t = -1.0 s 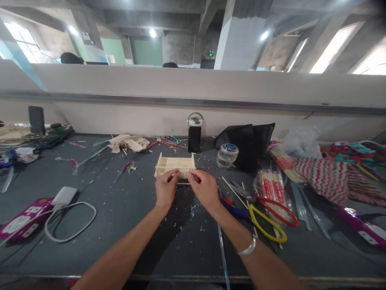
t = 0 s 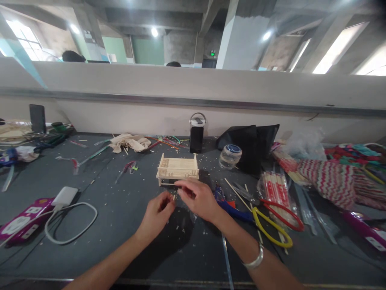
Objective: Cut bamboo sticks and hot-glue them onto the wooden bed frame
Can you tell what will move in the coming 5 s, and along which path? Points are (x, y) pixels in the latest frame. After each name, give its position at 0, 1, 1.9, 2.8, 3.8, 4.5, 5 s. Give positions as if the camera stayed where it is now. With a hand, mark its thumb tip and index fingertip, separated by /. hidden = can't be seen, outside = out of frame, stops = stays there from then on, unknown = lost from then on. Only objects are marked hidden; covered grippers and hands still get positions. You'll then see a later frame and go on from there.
short bamboo piece: (174, 197) hidden (176, 208) (176, 208) (176, 208) hidden hidden
short bamboo piece: hidden hidden (174, 190) (177, 176) (179, 173) (188, 189) (192, 204)
left hand: (174, 200)/(174, 206) (155, 151)/(154, 150) (176, 194)/(175, 187) (177, 176)/(176, 174) (179, 172)/(178, 172) (191, 191)/(190, 196) (195, 205)/(199, 208)
right hand: (180, 191)/(174, 187) (175, 211)/(175, 211) (177, 187)/(176, 191) (179, 187)/(182, 195) (176, 192)/(180, 200) (244, 212)/(238, 202) (266, 219)/(261, 202)

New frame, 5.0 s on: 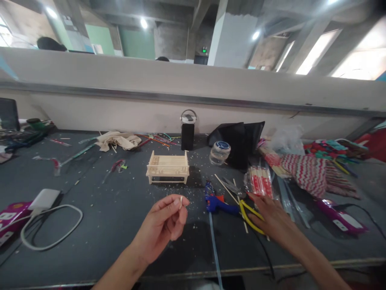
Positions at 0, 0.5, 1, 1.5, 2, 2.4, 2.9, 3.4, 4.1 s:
red and yellow handled scissors: (244, 203) (249, 199) (236, 207) (217, 204) (218, 205) (217, 205) (224, 194) (217, 201) (217, 205)
short bamboo piece: (181, 200) (178, 196) (193, 189) (191, 189) (194, 192) (196, 191) (195, 184) (193, 187) (194, 190)
left hand: (183, 201)/(188, 204) (179, 197)/(183, 199) (193, 188)/(195, 198) (195, 189)/(193, 199) (195, 190)/(194, 200) (198, 196)/(195, 203) (196, 184)/(199, 193) (196, 187)/(193, 195) (196, 190)/(192, 198)
right hand: (252, 210)/(247, 195) (256, 203)/(248, 186) (234, 213)/(225, 191) (212, 215)/(208, 196) (211, 216)/(207, 195) (214, 210)/(205, 192) (225, 199)/(211, 185) (226, 207)/(205, 189) (224, 212)/(204, 195)

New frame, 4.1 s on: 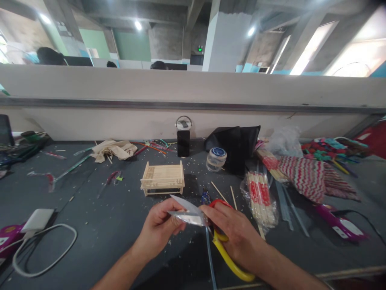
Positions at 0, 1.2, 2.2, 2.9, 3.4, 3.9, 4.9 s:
red and yellow handled scissors: (211, 224) (213, 231) (213, 231) (216, 232) (230, 209) (226, 211) (214, 247)
short bamboo piece: (186, 212) (168, 202) (170, 205) (174, 205) (167, 204) (163, 195) (175, 215)
left hand: (187, 214)/(184, 220) (166, 199)/(170, 198) (169, 204)/(171, 201) (171, 202)/(175, 200) (171, 207)/(169, 206) (167, 195)/(166, 194) (175, 212)/(176, 213)
right hand: (219, 230)/(198, 213) (215, 233)/(203, 216) (228, 240)/(205, 219) (222, 237)/(206, 221) (232, 211)/(227, 199) (221, 214)/(222, 198) (209, 268)/(210, 235)

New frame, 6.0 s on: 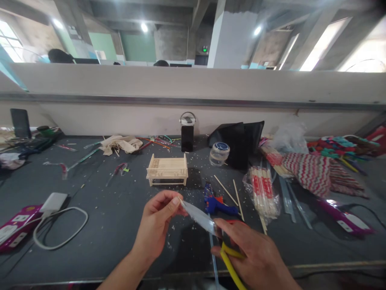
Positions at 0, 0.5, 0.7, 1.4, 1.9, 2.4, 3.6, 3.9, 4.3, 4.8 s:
red and yellow handled scissors: (220, 233) (221, 238) (220, 237) (220, 241) (223, 242) (224, 246) (222, 247) (232, 225) (234, 193) (231, 192)
short bamboo piece: (180, 201) (181, 203) (181, 204) (181, 206) (183, 207) (184, 211) (183, 209) (174, 200) (170, 181) (169, 174)
left hand: (181, 198)/(182, 201) (181, 201)/(182, 203) (181, 201)/(181, 203) (181, 203)/(183, 206) (184, 205)/(185, 206) (185, 207)/(187, 209) (184, 207)/(186, 209) (175, 194)/(176, 199) (171, 181)/(169, 181) (171, 175)/(170, 174)
right hand: (216, 250)/(215, 224) (217, 250)/(214, 226) (216, 251)/(215, 226) (217, 251)/(214, 228) (219, 254)/(216, 230) (222, 256)/(218, 232) (217, 259)/(214, 236) (226, 230)/(227, 214) (231, 193)/(234, 183) (230, 193)/(230, 183)

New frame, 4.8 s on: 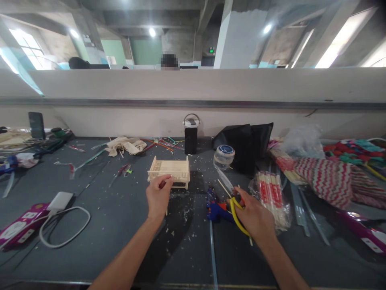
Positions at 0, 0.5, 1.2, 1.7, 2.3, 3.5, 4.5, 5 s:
red and yellow handled scissors: (235, 198) (235, 198) (235, 198) (235, 197) (235, 198) (229, 194) (222, 191) (222, 191)
blue hot glue gun: (215, 210) (215, 210) (215, 210) (215, 210) (215, 210) (215, 210) (214, 208) (247, 228)
short bamboo piece: (171, 177) (172, 176) (173, 177) (172, 176) (172, 176) (170, 205) (169, 206) (181, 214)
left hand: (172, 178)/(171, 177) (172, 176)/(171, 175) (172, 176)/(172, 176) (171, 176)/(171, 176) (172, 176)/(171, 176) (172, 207)/(170, 210) (171, 211)/(171, 206) (181, 217)/(181, 215)
right hand: (234, 199)/(235, 189) (234, 201)/(234, 190) (235, 201)/(234, 190) (235, 201)/(235, 190) (234, 201)/(235, 190) (232, 196)/(228, 186) (226, 216)/(216, 191) (243, 242)/(226, 231)

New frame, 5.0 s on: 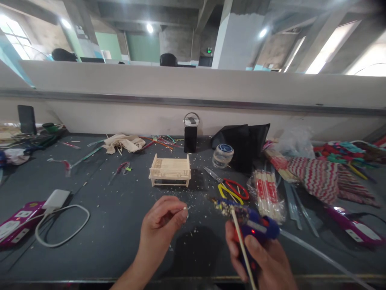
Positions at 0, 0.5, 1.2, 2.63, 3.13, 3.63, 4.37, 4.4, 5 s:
blue hot glue gun: (250, 222) (241, 245) (239, 243) (240, 244) (241, 245) (250, 243) (248, 226) (247, 225) (235, 225)
left hand: (186, 212)/(186, 211) (188, 216)/(190, 214) (189, 216)/(191, 214) (190, 216)/(192, 214) (190, 217)/(193, 215) (185, 212)/(187, 211) (183, 210)/(184, 210) (183, 210)/(184, 209) (177, 207)/(178, 209)
right hand: (246, 234)/(229, 225) (236, 258)/(226, 222) (233, 256)/(224, 226) (234, 256)/(226, 229) (235, 255)/(226, 230) (246, 255)/(230, 225) (247, 237)/(233, 211) (246, 237)/(233, 211) (231, 234)/(224, 215)

